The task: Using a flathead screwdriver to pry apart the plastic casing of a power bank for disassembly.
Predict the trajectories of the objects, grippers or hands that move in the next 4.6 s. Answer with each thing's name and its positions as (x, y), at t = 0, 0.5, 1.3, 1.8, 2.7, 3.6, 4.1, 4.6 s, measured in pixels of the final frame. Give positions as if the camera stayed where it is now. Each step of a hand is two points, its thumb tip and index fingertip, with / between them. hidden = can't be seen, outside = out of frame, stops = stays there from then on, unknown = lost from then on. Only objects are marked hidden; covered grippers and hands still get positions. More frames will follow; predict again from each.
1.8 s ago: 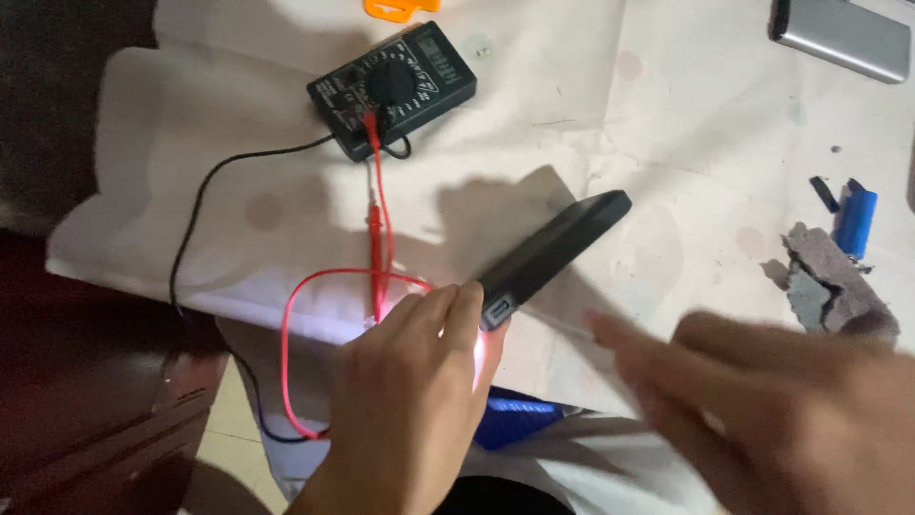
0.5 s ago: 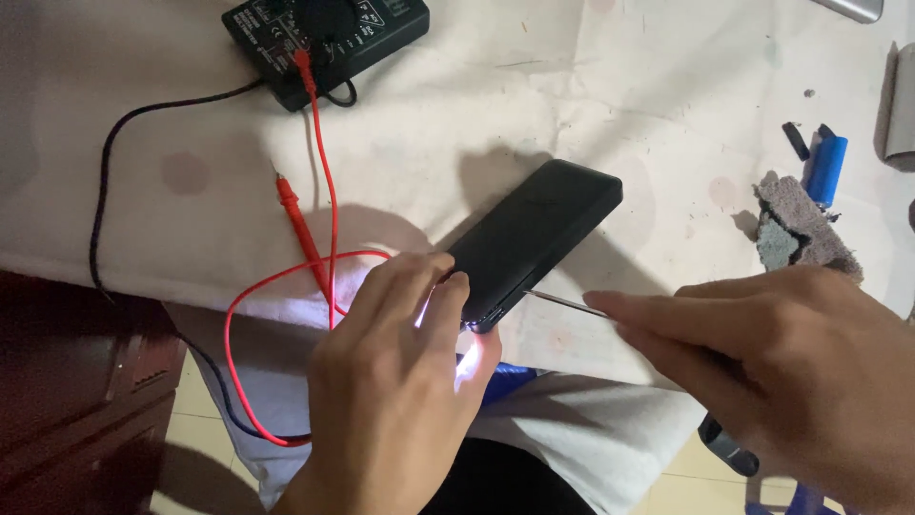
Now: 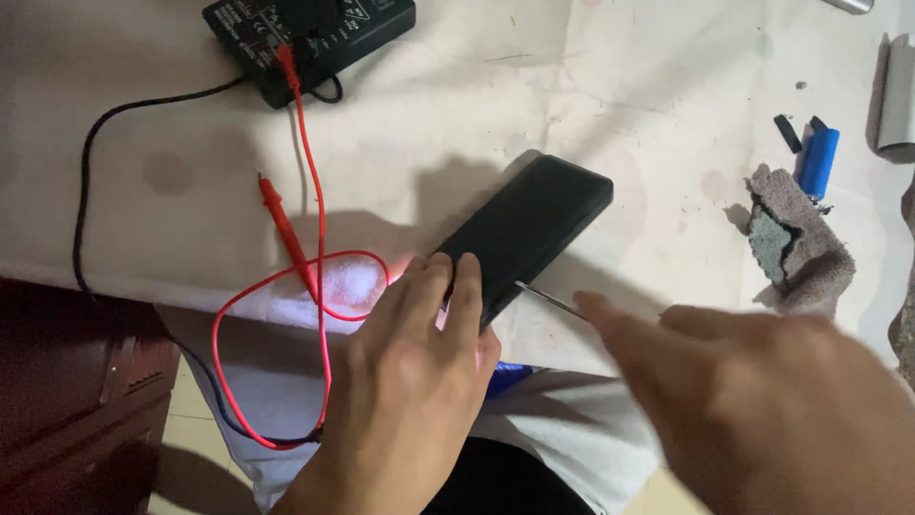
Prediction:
black power bank: (520, 240) (512, 226) (509, 216) (513, 216) (562, 201) (592, 199) (615, 195) (598, 200)
blue-handled flathead screwdriver: (608, 326) (574, 312) (551, 299) (637, 331) (865, 282) (847, 292) (714, 419) (723, 393)
left hand: (465, 310)/(464, 258) (466, 301)/(464, 254) (476, 319)/(476, 261) (460, 289)/(454, 242) (583, 267)/(542, 206) (602, 83)/(589, 132) (631, 74)/(611, 116) (589, 85)/(580, 116)
right hand: (647, 345)/(580, 298) (592, 357)/(562, 289) (583, 354)/(547, 272) (617, 339)/(585, 251) (820, 273)/(788, 247) (779, 266)/(773, 236) (733, 455)/(688, 406) unknown

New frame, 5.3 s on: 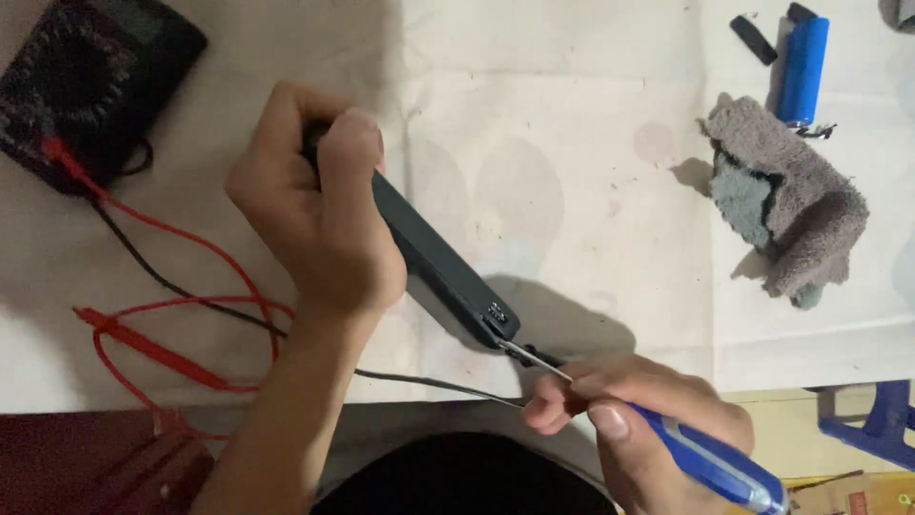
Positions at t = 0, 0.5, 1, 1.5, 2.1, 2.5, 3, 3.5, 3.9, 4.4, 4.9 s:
black power bank: (417, 246) (412, 258) (411, 253) (424, 246) (436, 241) (432, 253) (465, 233) (455, 219) (446, 225) (436, 229) (424, 237)
blue-handled flathead screwdriver: (650, 422) (640, 401) (616, 405) (634, 398) (647, 363) (687, 469) (667, 351) (681, 348) (690, 390) (703, 442) (713, 482)
left hand: (359, 133)/(371, 175) (348, 136)/(355, 175) (340, 134)/(358, 172) (346, 132)/(358, 173) (358, 135)/(370, 172) (337, 135)/(374, 179) (387, 57)/(383, 129) (364, 58)/(380, 130) (384, 78)/(375, 126) (384, 79)/(379, 127) (381, 83)/(371, 135)
right hand: (595, 419)/(563, 405) (600, 394)/(574, 368) (565, 386)/(550, 362) (572, 374)/(549, 354) (583, 344)/(549, 343) (647, 438)/(579, 398) (678, 336)/(628, 311) (618, 310)/(569, 289) (638, 356)/(588, 327) (676, 416)/(621, 382) (690, 455)/(631, 419)

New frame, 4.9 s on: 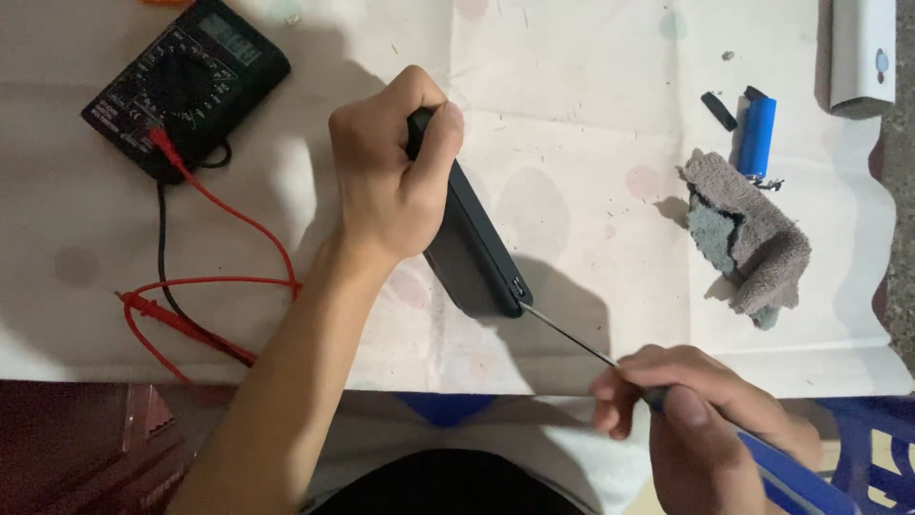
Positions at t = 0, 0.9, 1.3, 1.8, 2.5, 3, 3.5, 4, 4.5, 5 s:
black power bank: (463, 229) (472, 239) (492, 246) (512, 269) (531, 274) (532, 247) (519, 229) (511, 233) (513, 241) (520, 239)
blue-handled flathead screwdriver: (686, 418) (656, 458) (615, 468) (683, 414) (708, 349) (711, 333) (707, 331) (798, 365) (761, 351) (745, 312)
left hand: (446, 108)/(430, 147) (463, 113)/(449, 151) (507, 119)/(480, 151) (540, 164)/(511, 181) (537, 159)/(525, 190) (576, 167)/(545, 129) (552, 351)/(516, 234) (532, 329)/(501, 245) (535, 329)/(505, 249) (549, 332)/(520, 252)
right hand: (670, 397)/(624, 377) (613, 412)/(558, 412) (618, 442)/(547, 416) (631, 377)/(585, 374) (649, 324)/(599, 343) (639, 301)/(594, 318) (630, 298)/(585, 317) (734, 322)/(680, 321) (690, 282)/(640, 301) (692, 278)/(643, 292)

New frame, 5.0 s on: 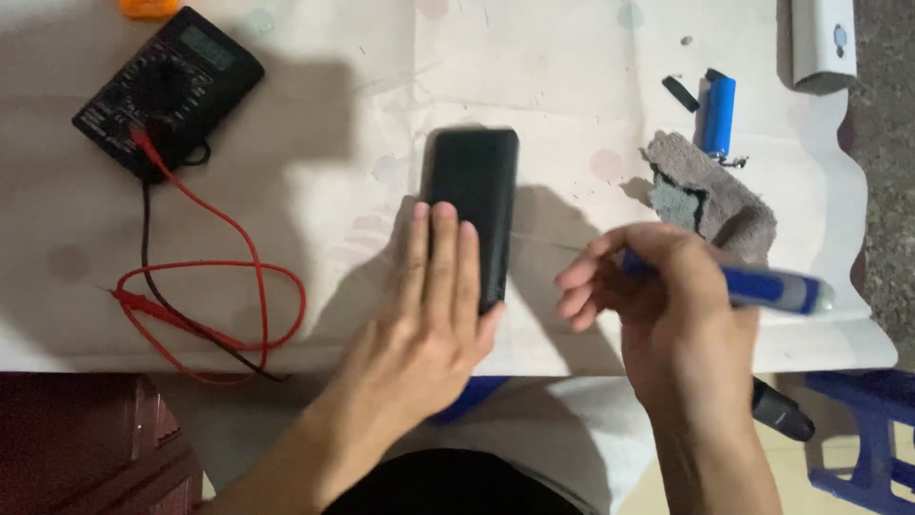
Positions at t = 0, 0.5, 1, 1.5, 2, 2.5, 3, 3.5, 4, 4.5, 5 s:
black power bank: (472, 220) (465, 220) (458, 214) (445, 201) (445, 206) (442, 202) (441, 210) (444, 210) (450, 212) (445, 202) (442, 216)
blue-handled flathead screwdriver: (679, 275) (640, 312) (613, 326) (583, 312) (582, 289) (669, 205) (636, 142) (614, 85) (638, 120) (652, 152) (483, 53)
left hand: (507, 310)/(470, 231) (488, 306)/(456, 232) (504, 271)/(450, 211) (453, 246)/(427, 191) (461, 250)/(430, 194) (457, 245)/(431, 194) (468, 250)/(426, 202) (466, 249)/(426, 202) (470, 244)/(435, 198) (460, 244)/(430, 192) (469, 255)/(439, 207)
right hand: (630, 245)/(587, 263) (615, 274)/(566, 285) (594, 280)/(542, 285) (563, 265)/(515, 276) (569, 262)/(523, 271) (619, 160)/(573, 190) (554, 127)/(518, 173) (538, 88)/(504, 158) (573, 75)/(535, 161) (609, 129)/(558, 166) (456, 81)/(533, 127)

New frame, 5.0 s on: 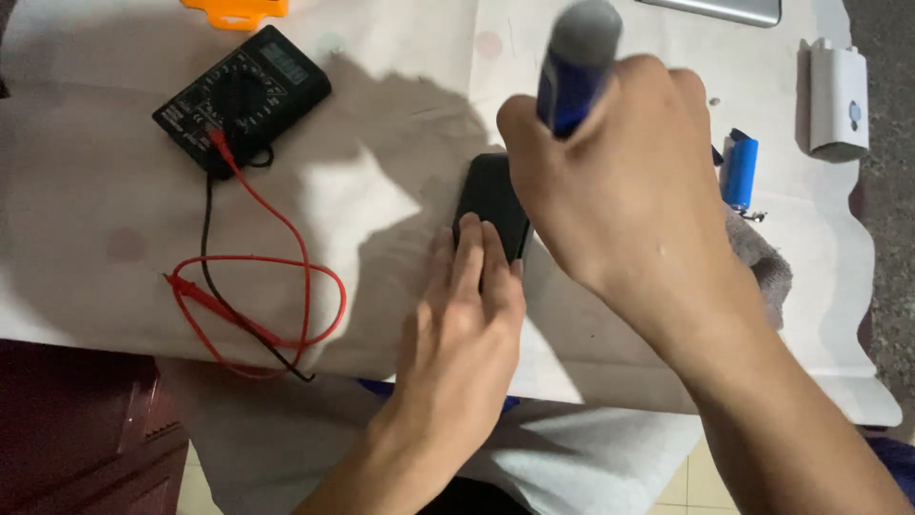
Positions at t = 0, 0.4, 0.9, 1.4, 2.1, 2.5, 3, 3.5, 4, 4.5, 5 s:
black power bank: (489, 236) (487, 230) (485, 215) (488, 230) (477, 222) (473, 217) (484, 220) (483, 220) (490, 224) (497, 248) (487, 259)
blue-handled flathead screwdriver: (565, 100) (618, 203) (666, 245) (641, 235) (625, 181) (614, 172) (634, 264) (558, 295) (635, 301) (595, 374) (605, 391)
left hand: (511, 275)/(488, 228) (478, 291)/(480, 224) (504, 262)/(482, 217) (503, 266)/(474, 218) (485, 234)/(449, 199) (484, 238)/(448, 201) (501, 246)/(453, 203) (501, 241)/(453, 205) (506, 257)/(462, 208) (510, 283)/(484, 204) (504, 305)/(499, 214)
right hand: (533, 119)/(604, 167) (570, 160)/(545, 222) (610, 206)/(563, 227) (589, 199)/(549, 217) (559, 157)/(522, 187) (552, 158)/(520, 193) (592, 218)/(548, 239) (536, 235)/(519, 211) (594, 252)/(566, 242) (566, 345)/(548, 320) (582, 358)/(550, 345)

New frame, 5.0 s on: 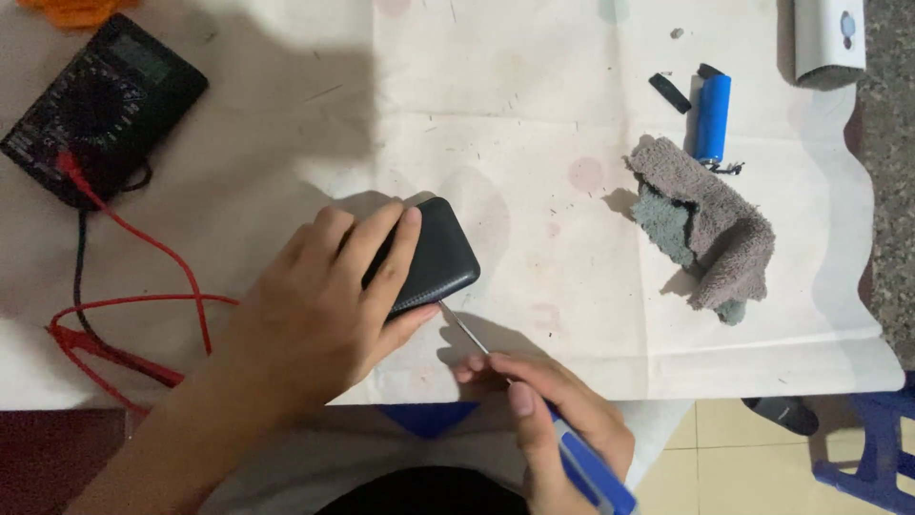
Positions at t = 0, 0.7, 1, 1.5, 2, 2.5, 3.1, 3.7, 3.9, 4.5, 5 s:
black power bank: (407, 265) (427, 265) (430, 262) (431, 265) (421, 270) (421, 280) (397, 272) (403, 274) (404, 272) (398, 267) (390, 276)
blue-handled flathead screwdriver: (543, 418) (486, 415) (487, 388) (478, 388) (550, 376) (575, 333) (536, 316) (560, 372) (493, 380) (473, 353) (486, 339)
left hand: (439, 312)/(411, 211) (459, 290)/(409, 220) (466, 280)/(402, 222) (461, 283)/(403, 219) (458, 288)/(392, 218) (458, 305)/(396, 228) (454, 291)/(391, 230) (449, 288)/(386, 226) (448, 288)/(385, 229) (433, 318)/(374, 232) (423, 321)/(369, 242)
right hand: (512, 382)/(481, 364) (475, 385)/(471, 352) (478, 339)/(479, 315) (462, 342)/(467, 307) (534, 467)/(518, 311) (569, 357)/(570, 298) (504, 321)/(547, 330) (551, 385)/(538, 379) (500, 384)/(470, 402) (481, 340)/(448, 364) (490, 315)/(452, 352)

